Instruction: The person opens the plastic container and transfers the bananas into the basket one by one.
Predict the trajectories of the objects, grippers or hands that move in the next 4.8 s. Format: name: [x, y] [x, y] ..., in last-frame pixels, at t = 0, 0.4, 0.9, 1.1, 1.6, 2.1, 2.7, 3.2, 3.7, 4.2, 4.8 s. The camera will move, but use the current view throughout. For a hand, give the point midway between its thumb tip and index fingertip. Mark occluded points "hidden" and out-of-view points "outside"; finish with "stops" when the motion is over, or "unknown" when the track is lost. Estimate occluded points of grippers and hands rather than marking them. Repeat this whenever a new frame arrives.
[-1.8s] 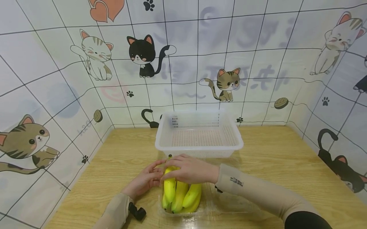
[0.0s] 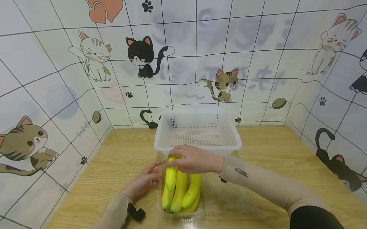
small yellow banana: [171, 173] [172, 169] [173, 164] [174, 160] [175, 153] [177, 149] [176, 145] [176, 141] [175, 138] [174, 135] [170, 131]
right hand: [174, 166] [175, 164] [177, 158] [178, 156] [178, 150] [179, 146] [179, 143] [179, 139] [178, 135] [177, 133] [173, 128]

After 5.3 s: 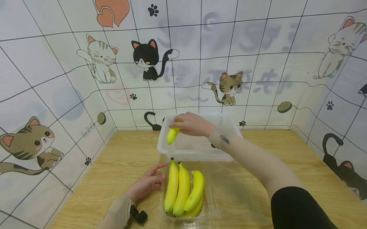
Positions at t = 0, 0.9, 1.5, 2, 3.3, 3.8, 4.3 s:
small yellow banana: [174, 132] [175, 131] [176, 131] [176, 131] [177, 134] [178, 137] [179, 141]
right hand: [177, 129] [178, 130] [179, 129] [179, 130] [179, 133] [181, 137] [182, 141]

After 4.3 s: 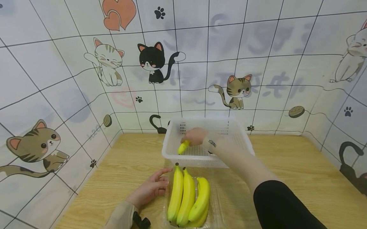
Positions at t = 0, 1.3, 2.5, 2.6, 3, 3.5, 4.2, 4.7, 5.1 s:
right hand: [188, 145] [189, 148] [189, 142] [189, 148] [194, 173] [199, 195] [201, 200] [202, 203] [202, 203]

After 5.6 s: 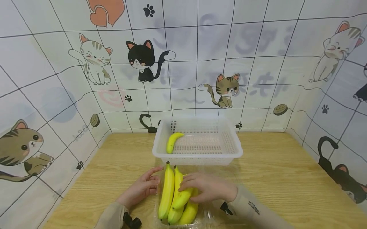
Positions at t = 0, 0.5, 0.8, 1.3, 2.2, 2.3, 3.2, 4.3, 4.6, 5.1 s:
small yellow banana: [188, 192] [187, 191] [186, 190] [185, 190] [184, 190] [184, 191] [183, 194] stops

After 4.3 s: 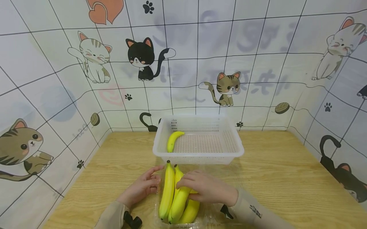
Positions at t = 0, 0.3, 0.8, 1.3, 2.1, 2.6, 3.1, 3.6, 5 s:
small yellow banana: [183, 194] [182, 195] [181, 195] [181, 195] [179, 195] [179, 195] [179, 192] [180, 189] [181, 175]
right hand: [185, 192] [184, 194] [185, 193] [185, 191] [180, 192] [180, 191] [181, 189] [182, 185] [183, 171]

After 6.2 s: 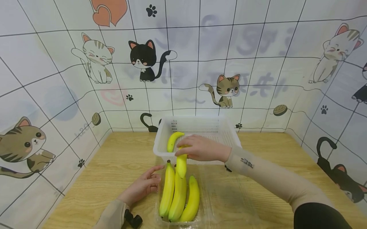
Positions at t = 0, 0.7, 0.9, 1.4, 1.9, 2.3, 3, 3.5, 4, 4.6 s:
small yellow banana: [182, 161] [182, 151] [181, 148] [181, 142] [180, 139] [179, 140] [177, 141] [176, 143] [177, 145] [177, 146]
right hand: [183, 156] [184, 148] [184, 144] [183, 139] [183, 137] [181, 137] [180, 138] [178, 142] [178, 146] [179, 148]

